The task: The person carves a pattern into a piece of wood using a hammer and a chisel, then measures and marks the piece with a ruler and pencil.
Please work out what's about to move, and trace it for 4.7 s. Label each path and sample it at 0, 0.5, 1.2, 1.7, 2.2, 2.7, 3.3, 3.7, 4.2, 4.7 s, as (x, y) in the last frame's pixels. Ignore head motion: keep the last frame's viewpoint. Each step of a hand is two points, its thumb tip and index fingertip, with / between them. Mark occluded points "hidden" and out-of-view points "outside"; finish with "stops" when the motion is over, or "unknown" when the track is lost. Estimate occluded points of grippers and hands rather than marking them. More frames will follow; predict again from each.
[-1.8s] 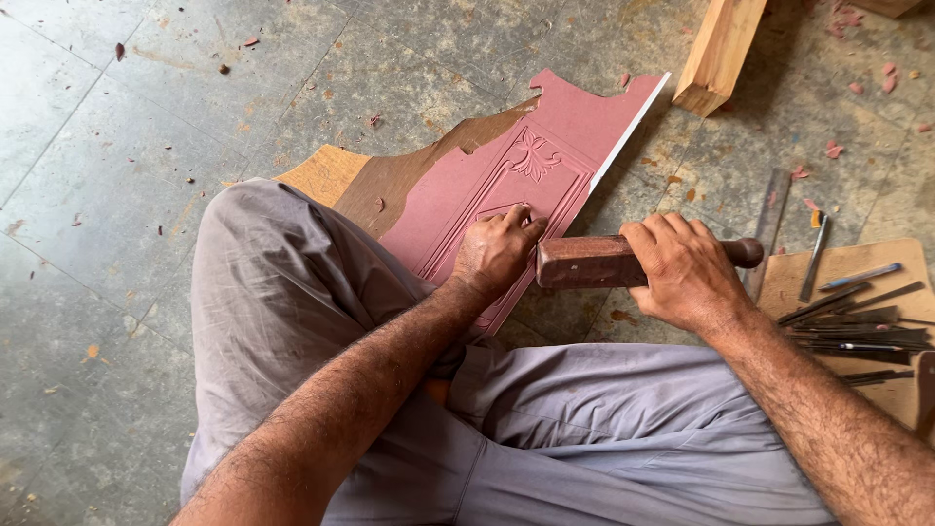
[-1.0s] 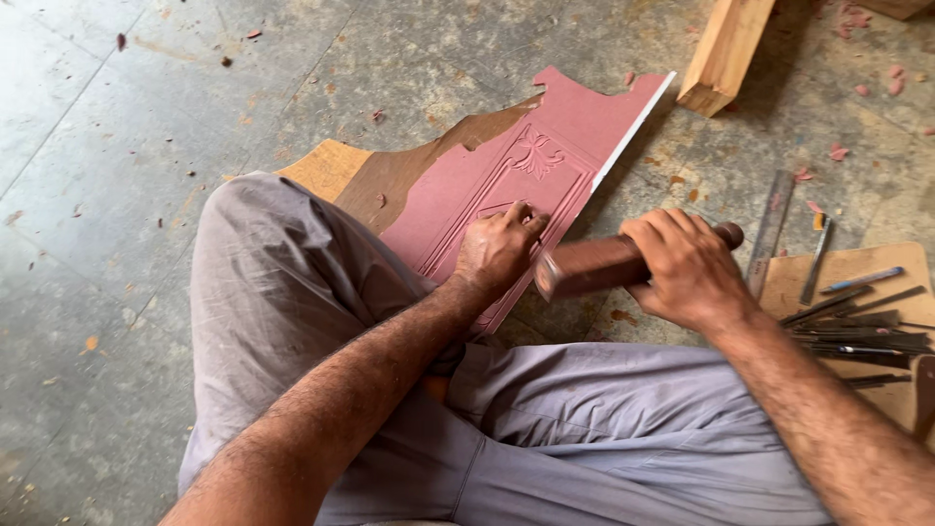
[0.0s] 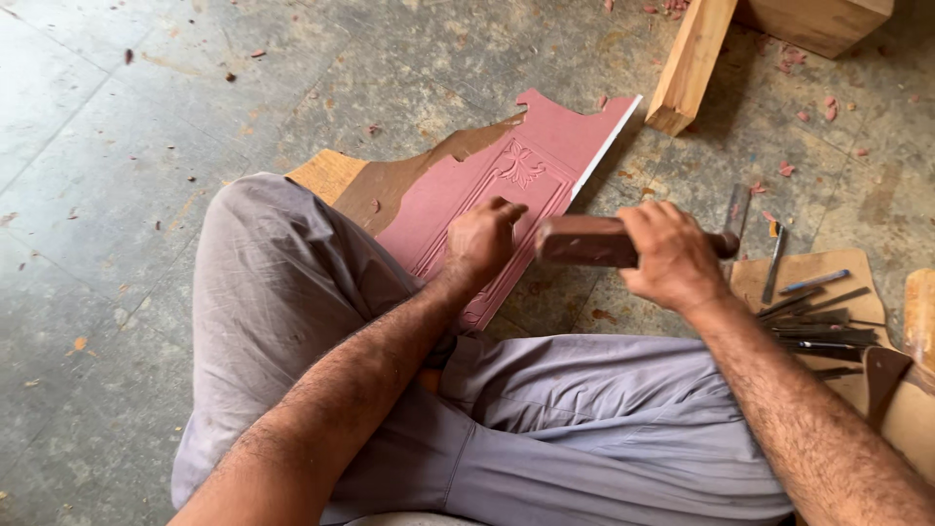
dark wooden mallet: (621, 243) (685, 213) (629, 263) (582, 281) (578, 271) (584, 269) (584, 272) (587, 272) (590, 271) (614, 261)
thin metal chisel: (492, 205) (466, 200) (482, 212) (494, 220) (491, 223) (493, 223) (494, 221) (498, 223) (495, 223) hidden
left hand: (506, 218)/(523, 209) (473, 189)/(483, 195) (454, 194)/(470, 186) (482, 251)/(506, 236) (492, 251)/(510, 233) (491, 244)/(511, 228) (492, 244)/(512, 226) (489, 245)/(514, 230) (494, 249)/(510, 236) (477, 237)/(503, 230)
right hand: (622, 257)/(621, 218) (668, 236)/(698, 188) (630, 293)/(636, 246) (590, 307)/(578, 254) (580, 294)/(571, 241) (589, 287)/(582, 247) (595, 294)/(582, 245) (595, 294)/(584, 245) (602, 291)/(585, 242) (614, 289)/(622, 240)

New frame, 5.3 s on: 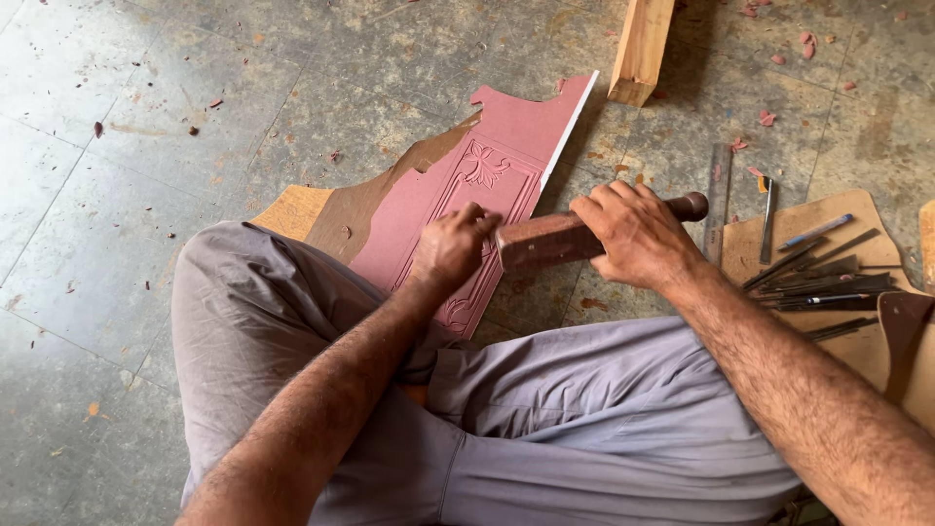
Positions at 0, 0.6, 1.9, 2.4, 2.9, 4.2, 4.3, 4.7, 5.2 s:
dark wooden mallet: (587, 234) (633, 191) (485, 122) (473, 136) (466, 134) (480, 137) (494, 138) (481, 145) (490, 146)
thin metal chisel: hidden (411, 204) (435, 195) (446, 194) (439, 190) (450, 199) (471, 199) stops
left hand: (479, 228)/(497, 219) (400, 190)/(403, 185) (444, 189)/(441, 185) (449, 189)/(448, 185) (451, 188)/(451, 180) (461, 196)/(463, 190) (464, 195)/(466, 194) (468, 191)/(469, 193) (472, 189)/(474, 190)
right hand: (600, 251)/(582, 212) (620, 216)/(635, 163) (491, 137)/(466, 82) (463, 137)/(433, 119) (466, 131)/(441, 103) (472, 138)/(464, 96) (480, 144)/(459, 125) (471, 158)/(465, 116) (481, 147)/(464, 118)

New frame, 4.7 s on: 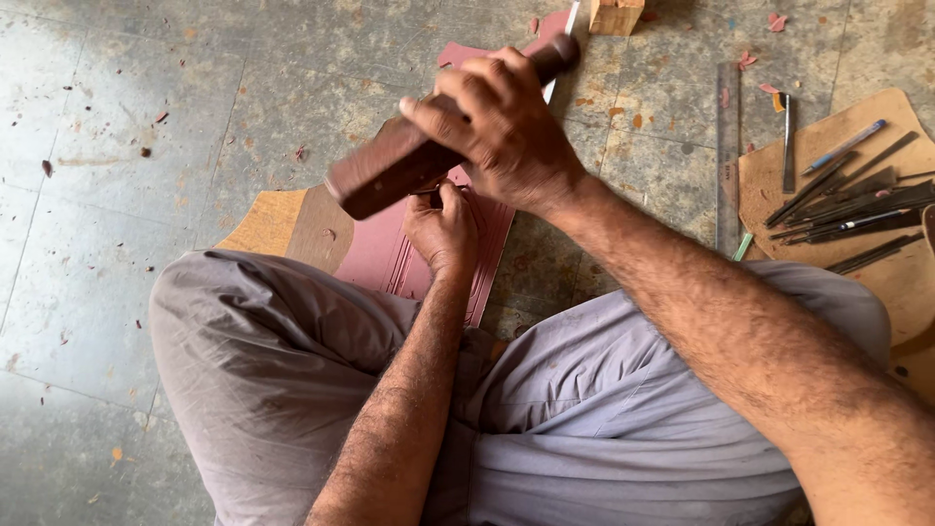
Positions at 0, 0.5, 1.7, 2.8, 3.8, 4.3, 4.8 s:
dark wooden mallet: (443, 131) (455, 129) (646, 64) (712, 90) (713, 137) stops
thin metal chisel: (446, 188) (451, 187) (446, 125) hidden (413, 194) (432, 201) (405, 161)
pink carved wooden panel: (467, 183) (467, 183) (467, 183) (467, 183) (496, 170) (494, 136) (487, 153)
left hand: (446, 182)/(449, 183) (450, 179)/(454, 178) (456, 151)/(463, 170) (369, 167)/(361, 186) (419, 201)/(403, 208) (440, 207)/(427, 223) (412, 162)/(417, 195)
right hand: (432, 153)/(407, 109) (443, 135)/(409, 109) (642, 98)/(650, 26) (618, 136)/(659, 107) (535, 239)/(550, 229) (547, 202)/(557, 165) (539, 169)/(534, 153)

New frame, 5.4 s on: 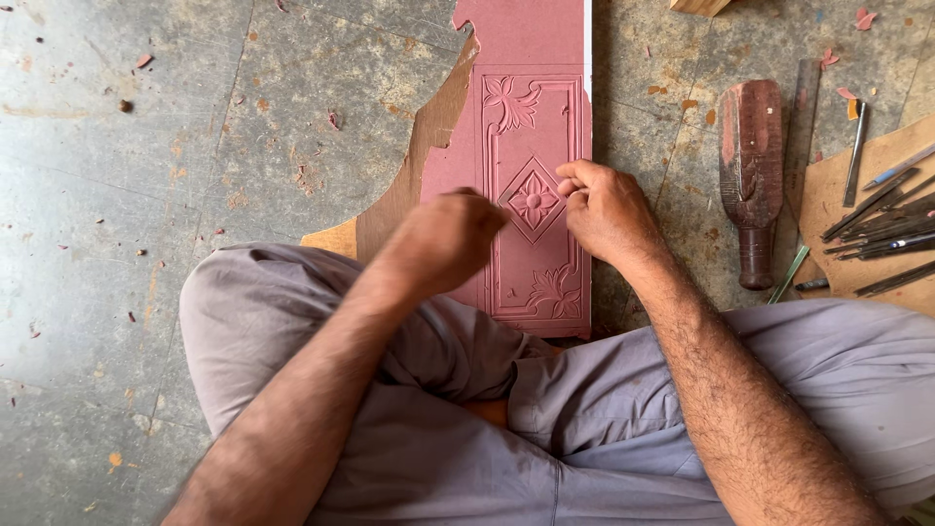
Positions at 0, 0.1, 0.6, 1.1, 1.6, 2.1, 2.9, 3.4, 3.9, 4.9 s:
dark wooden mallet: (752, 175) (752, 175) (752, 175) (759, 178) (744, 174) (699, 114) (651, 88) (640, 86) (630, 87) (617, 90)
thin metal chisel: hidden hidden hidden (478, 83) (537, 106) (545, 105) (545, 101) (538, 107) (536, 111) (519, 116)
left hand: (498, 217)/(501, 228) (524, 229)/(509, 253) (518, 231)/(518, 228) (494, 86)/(482, 102) (538, 93)/(547, 90) (523, 128)/(549, 113) (528, 126)/(536, 125) (525, 133)/(531, 130) (521, 118)/(524, 132) (513, 122)/(514, 133)
right hand: (583, 194)/(564, 177) (580, 195)/(566, 180) (639, 154)/(636, 129) (717, 186)/(779, 176) (707, 179)/(755, 167) (662, 107)/(678, 68) (610, 125)/(659, 13) (613, 126)/(646, 23) (602, 132)/(641, 24) (591, 132)/(635, 28)

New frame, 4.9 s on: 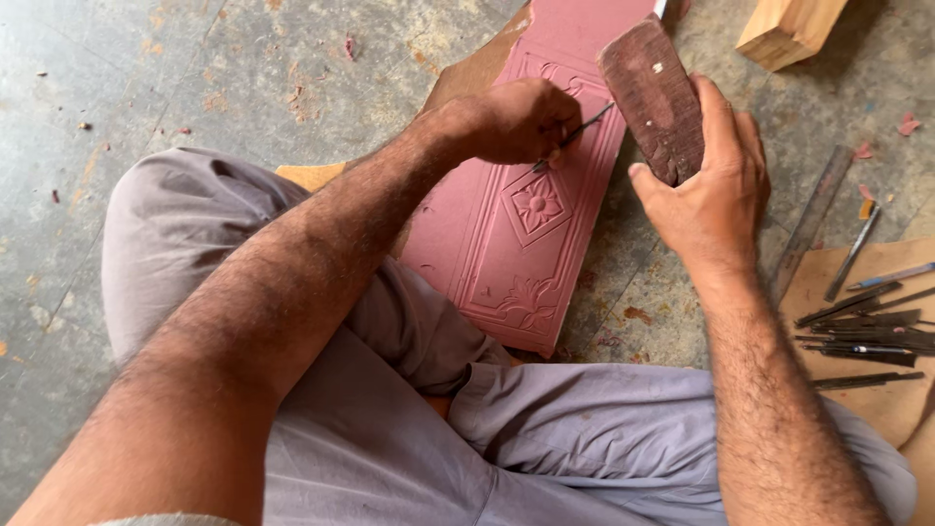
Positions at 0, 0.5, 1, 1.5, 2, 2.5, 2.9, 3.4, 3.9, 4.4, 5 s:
dark wooden mallet: (669, 134) (652, 142) (632, 146) (659, 130) (655, 145) (641, 146) (622, 157) (640, 156) (729, 176) (749, 212) (749, 212)
thin metal chisel: (574, 134) (559, 143) (541, 151) (545, 155) (543, 159) (534, 161) (536, 166) (535, 172) (558, 194) (552, 203) (775, 225)
left hand: (567, 138)/(565, 148) (540, 156)/(556, 158) (527, 158)/(535, 164) (536, 169)/(538, 170) (538, 171)/(539, 175) (525, 171)/(532, 175) (530, 178)/(533, 180) (529, 177)/(533, 184) (550, 198)/(550, 205) (530, 221)/(527, 226) (563, 228)/(555, 199)
right hand: (638, 165)/(706, 82) (621, 173)/(681, 89) (605, 182)/(664, 95) (611, 164)/(676, 91) (611, 172)/(670, 98) (604, 174)/(676, 99) (600, 189)/(655, 110) (605, 186)/(662, 115) (691, 205)/(743, 166) (664, 208)/(668, 181) (802, 267)/(792, 265)

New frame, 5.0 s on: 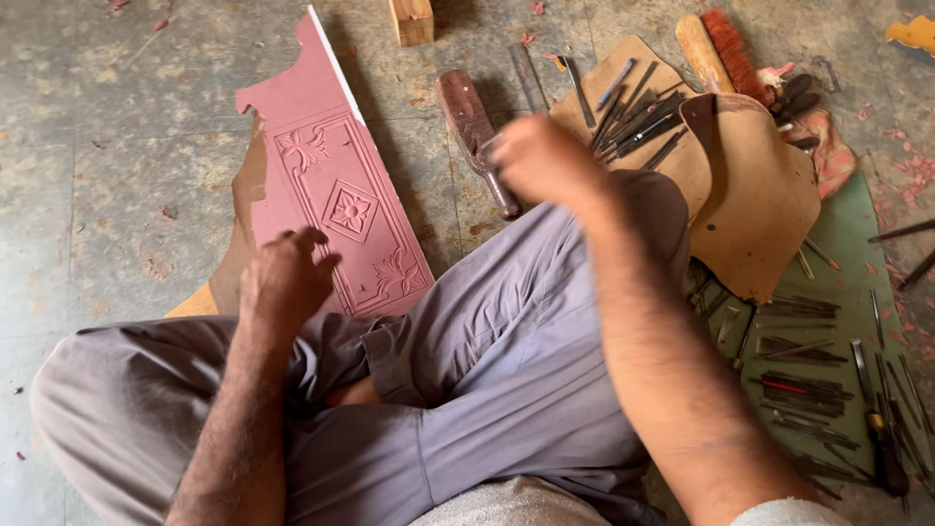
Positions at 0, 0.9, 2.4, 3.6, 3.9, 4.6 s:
thin metal chisel: (489, 145) (689, 211) (689, 211) hidden hidden hidden
left hand: (342, 260)/(326, 244) (424, 285)/(441, 267) (292, 257)/(250, 234) (268, 253)/(248, 235) (270, 235)/(256, 225) (272, 251)/(249, 268)
right hand: (507, 161)/(502, 164) (736, 230)/(728, 229) (817, 275)/(826, 262) (571, 134)/(577, 137) (578, 154)/(587, 154) (571, 165)/(595, 159)

